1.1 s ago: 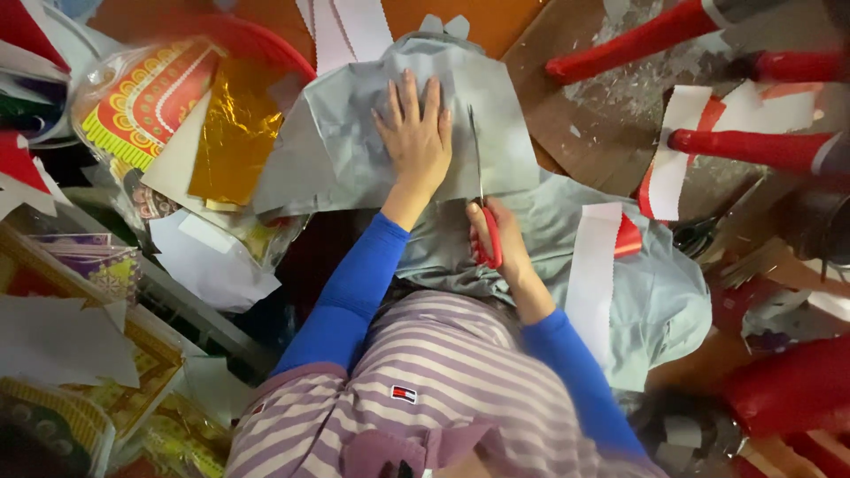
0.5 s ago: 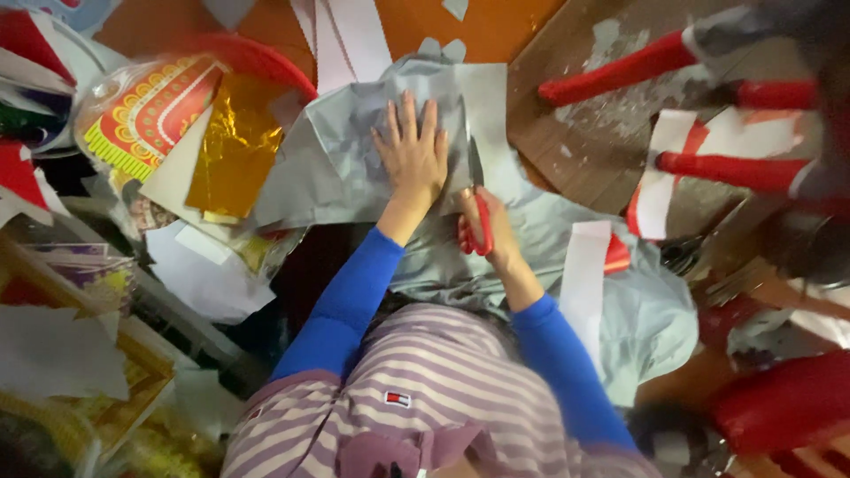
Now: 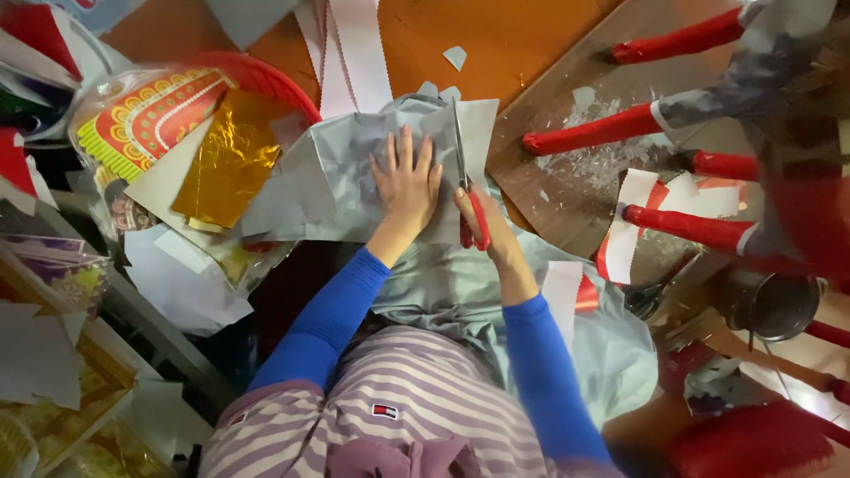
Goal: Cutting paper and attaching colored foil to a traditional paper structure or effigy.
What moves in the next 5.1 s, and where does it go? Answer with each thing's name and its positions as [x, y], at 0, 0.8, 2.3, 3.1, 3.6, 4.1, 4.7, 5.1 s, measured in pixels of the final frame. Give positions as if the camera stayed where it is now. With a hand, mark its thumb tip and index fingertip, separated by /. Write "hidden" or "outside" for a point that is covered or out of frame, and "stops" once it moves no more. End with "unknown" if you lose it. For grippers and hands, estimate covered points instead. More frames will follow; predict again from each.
red-handled scissors: [467, 193] [466, 201] [473, 203] [501, 202] [504, 211] [478, 196] [509, 198] [517, 206]
large gray paper sheet: [361, 175] [344, 182] outside outside stops
gray paper strip: [478, 139] [478, 139] [478, 139] [478, 139] [488, 85] [494, 78] [529, 141] [528, 148]
left hand: [439, 167]/[428, 137] [434, 159]/[405, 127] outside outside [487, 53]/outside [491, 45]/[491, 28] [522, 121]/[531, 103] [536, 136]/[545, 116]
right hand: [458, 190]/[459, 208] [452, 199]/[461, 209] [460, 202]/[458, 211] [489, 198]/[485, 205] [492, 208]/[487, 213] [473, 198]/[460, 194] [493, 199]/[497, 185] [501, 206]/[502, 199]

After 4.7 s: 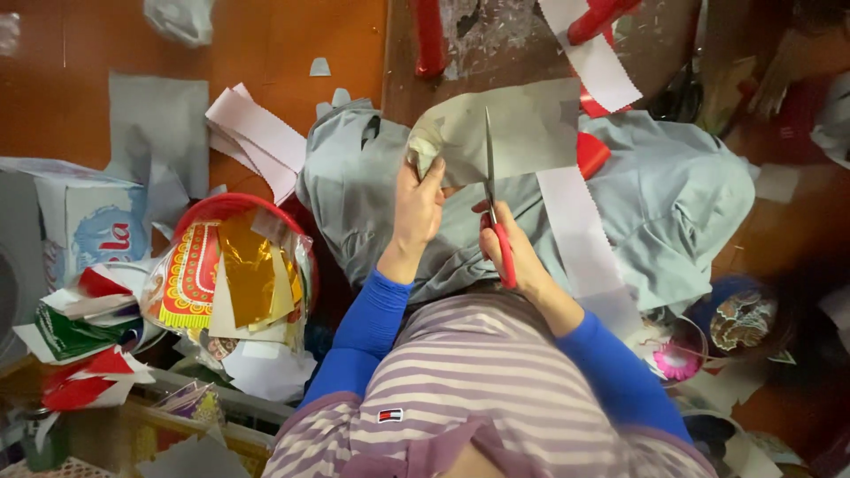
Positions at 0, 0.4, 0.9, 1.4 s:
red-handled scissors: [494, 215] [508, 215] [540, 204] [776, 280]
gray paper strip: [485, 130] [487, 138] [487, 159] [453, 140]
left hand: [440, 158]/[437, 133] [461, 162]/[456, 135] [484, 176]/[479, 151] [467, 156]/[465, 136]
right hand: [479, 231]/[476, 212] [492, 229]/[490, 219] [525, 213]/[520, 211] [774, 275]/[793, 276]

